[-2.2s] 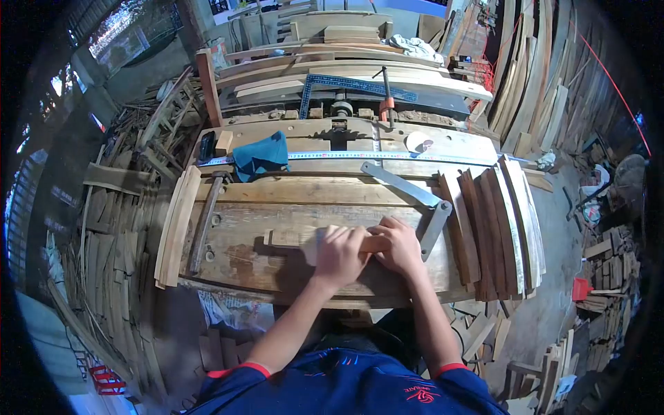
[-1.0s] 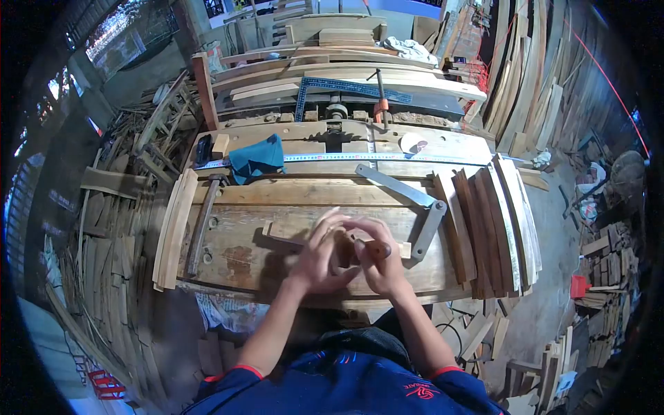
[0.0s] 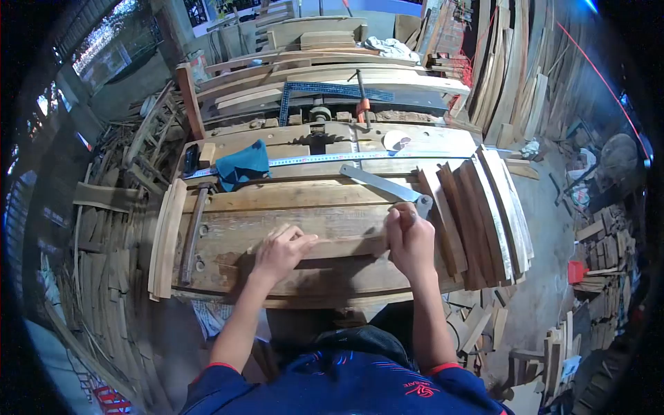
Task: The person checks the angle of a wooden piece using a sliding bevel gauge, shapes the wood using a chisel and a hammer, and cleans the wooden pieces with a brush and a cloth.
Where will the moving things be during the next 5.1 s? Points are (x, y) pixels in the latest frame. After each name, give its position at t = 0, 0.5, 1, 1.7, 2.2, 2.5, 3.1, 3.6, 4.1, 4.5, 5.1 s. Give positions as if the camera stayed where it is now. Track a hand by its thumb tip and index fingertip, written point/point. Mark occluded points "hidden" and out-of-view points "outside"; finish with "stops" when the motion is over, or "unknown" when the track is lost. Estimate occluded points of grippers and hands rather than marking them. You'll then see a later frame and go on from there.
wooden-handled paint brush: (403, 221) (382, 222) (282, 238) (323, 236) (292, 225) (263, 224) (296, 224) (351, 218) (312, 216) (375, 206) (391, 231)
pale wooden slat with tenons: (327, 248) (323, 240) (336, 242) (339, 242) (332, 241) (319, 241) (321, 231) (315, 235) (326, 233) (313, 234) (320, 232)
left hand: (313, 247)/(312, 240) (305, 225)/(304, 223) (285, 252)/(282, 211) (334, 240)/(337, 222) (270, 195)/(288, 200) (277, 211)/(279, 213) (311, 224)/(304, 215) (362, 215)/(361, 212) (329, 213)/(317, 209) (381, 217)/(368, 201) (315, 249)/(307, 231)
right hand: (392, 212)/(393, 214) (375, 209)/(371, 217) (288, 249)/(289, 232) (360, 318)/(358, 304) (358, 252)/(364, 226) (358, 253)/(359, 228) (351, 222)/(360, 211) (357, 225)/(360, 210) (352, 224)/(356, 212) (365, 241)/(370, 205) (390, 231)/(388, 226)

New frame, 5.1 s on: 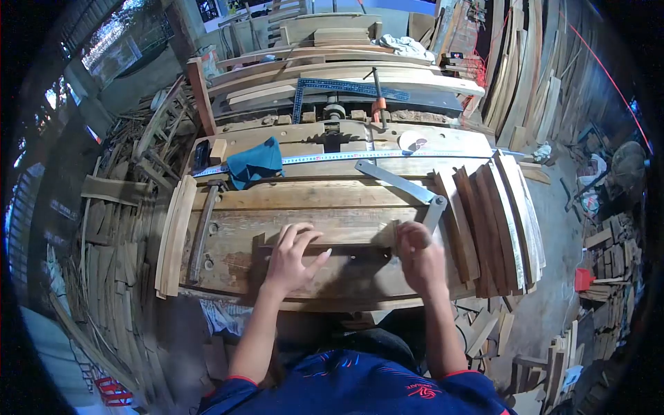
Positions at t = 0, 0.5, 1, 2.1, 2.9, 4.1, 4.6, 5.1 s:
wooden-handled paint brush: (407, 237) (392, 253) (321, 276) (383, 257) (354, 263) stops
pale wooden slat with tenons: (334, 236) (330, 252) (337, 236) (332, 249) (179, 224) (183, 223) (176, 229) (181, 226)
left hand: (328, 252)/(320, 233) (325, 262)/(327, 246) (299, 237)/(309, 224) (345, 256)/(337, 234) (184, 239)/(169, 232) (187, 232)/(168, 220) (177, 232)/(161, 220) (193, 234)/(169, 219)
right hand: (406, 237)/(404, 231) (387, 263)/(387, 249) (327, 298)/(318, 282) (382, 261)/(381, 255) (359, 273)/(365, 264) stops

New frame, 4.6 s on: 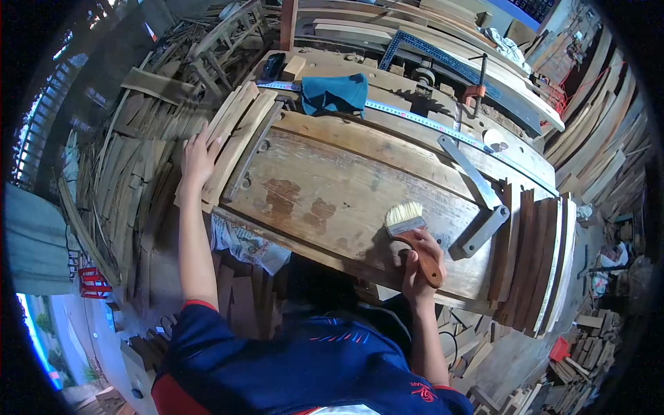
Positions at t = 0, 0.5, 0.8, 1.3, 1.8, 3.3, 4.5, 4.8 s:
wooden-handled paint brush: (412, 239) (412, 239) (412, 238) (412, 238) (458, 289) (470, 154) stops
bundle of wooden slats: (545, 265) (545, 265) (545, 265) (545, 265) (545, 265) (549, 254) stops
left hand: (220, 138)/(205, 121) (237, 146)/(215, 122) (237, 145)/(214, 125) (236, 149)/(210, 122) (237, 142)/(213, 116) (397, 231)/(396, 204) unknown
right hand: (411, 250)/(419, 241) (412, 251)/(419, 241) (411, 251)/(420, 241) (410, 250)/(419, 241) (461, 285)/(460, 276) (542, 280)/(574, 272) (541, 283)/(570, 271) (543, 287)/(571, 271)

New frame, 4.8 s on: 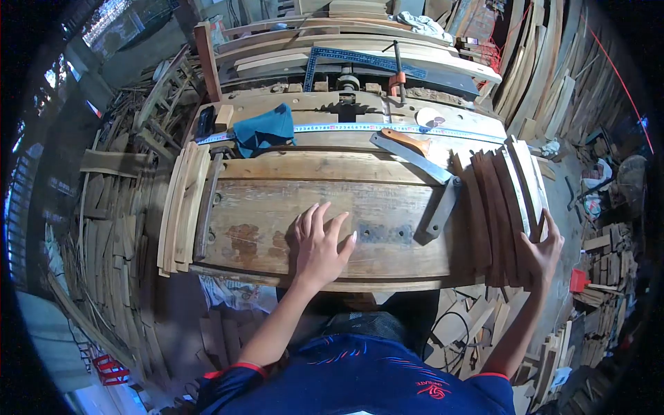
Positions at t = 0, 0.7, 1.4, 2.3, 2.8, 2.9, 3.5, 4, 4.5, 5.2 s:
bundle of wooden slats: (519, 199) (455, 159) (314, 161) (329, 156) stops
pale wooden slat with tenons: hidden hidden (319, 184) (325, 203) (335, 242) (335, 234) (340, 229) stops
teal cloth: (264, 131) (264, 131) (264, 131) (264, 131) (264, 131) (264, 131) (278, 118) (253, 122) (354, 252) (343, 314)
left hand: (352, 238)/(344, 214) (351, 233)/(332, 201) (314, 214)/(302, 166) (322, 233)/(308, 185) (326, 281)/(315, 245) (327, 274)/(316, 236) (289, 125)/(273, 117) (238, 92)/(236, 82) (298, 273)/(317, 269) (351, 333)/(336, 310)
right hand: (523, 236)/(547, 210) (480, 221)/(494, 170) (350, 193)/(340, 146) (344, 228)/(339, 182) (360, 270)/(356, 241) (357, 260)/(355, 230) (361, 252)/(358, 225) (363, 253)/(361, 225) (404, 250)/(430, 186) (381, 314)/(377, 303)

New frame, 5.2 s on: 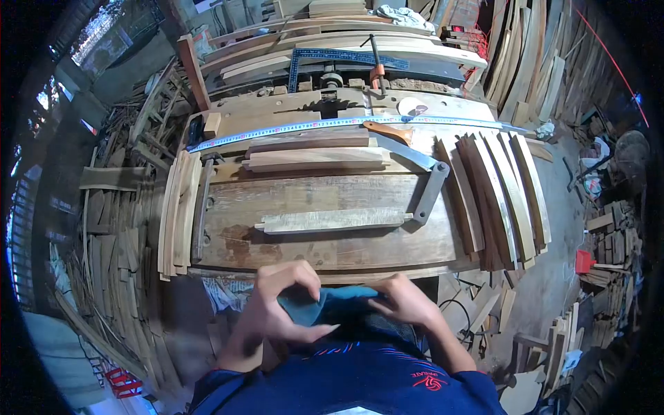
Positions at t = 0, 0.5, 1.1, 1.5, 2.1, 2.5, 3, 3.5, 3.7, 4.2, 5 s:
teal cloth: (330, 304) (404, 241) (384, 244) (361, 241) (353, 258) (345, 296) (345, 277) (367, 270) (368, 269) (381, 261) (229, 221)
left hand: (331, 320)/(315, 297) (346, 306)/(367, 285) (355, 299)/(378, 285) (358, 299)/(368, 276) (341, 304)/(353, 288) (341, 313)/(330, 281) (321, 293)/(316, 251) outside outside outside/(245, 367) (234, 211)/(223, 206)
right hand: (372, 303)/(367, 293) (445, 248)/(440, 220) (422, 265)/(403, 246) (392, 256)/(374, 247) (387, 273)/(361, 239) (363, 314)/(334, 281) (344, 285)/(344, 278) (364, 278)/(361, 272) (365, 281)/(369, 274) (374, 273)/(381, 263) (459, 211)/(471, 198)

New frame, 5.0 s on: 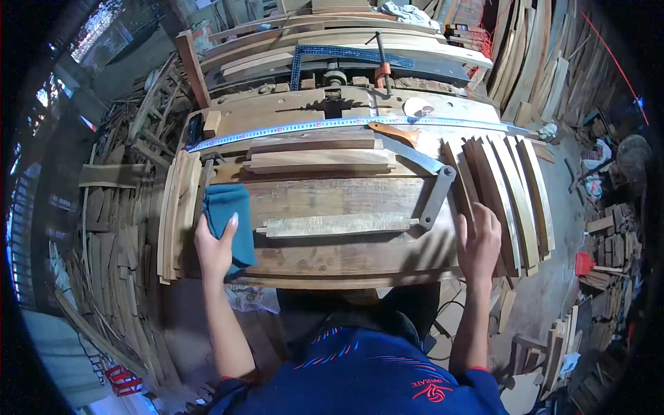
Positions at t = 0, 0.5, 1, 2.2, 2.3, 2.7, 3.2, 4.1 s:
pale wooden slat with tenons: (337, 225) (337, 225) (337, 225) (337, 225) (337, 225) (344, 221) (353, 215) (352, 214)
teal cloth: (230, 226) (243, 230) stops
claw hammer: (207, 174) (207, 174) (198, 195) (419, 236) (438, 221) (424, 246) (418, 245) (388, 246)
left hand: (235, 216)/(224, 210) (242, 224)/(210, 208) (206, 203)/(193, 197) (378, 272)/(384, 258) (360, 253)/(356, 232) (344, 236)/(336, 214) (353, 229)/(342, 206) (352, 227)/(342, 205)
right hand: (466, 218)/(478, 205) (457, 219)/(472, 198) (428, 234)/(435, 215) (401, 241)/(400, 235) (422, 246)/(425, 239) (428, 260)/(421, 268) (427, 258)/(417, 270) (400, 256)/(402, 269)

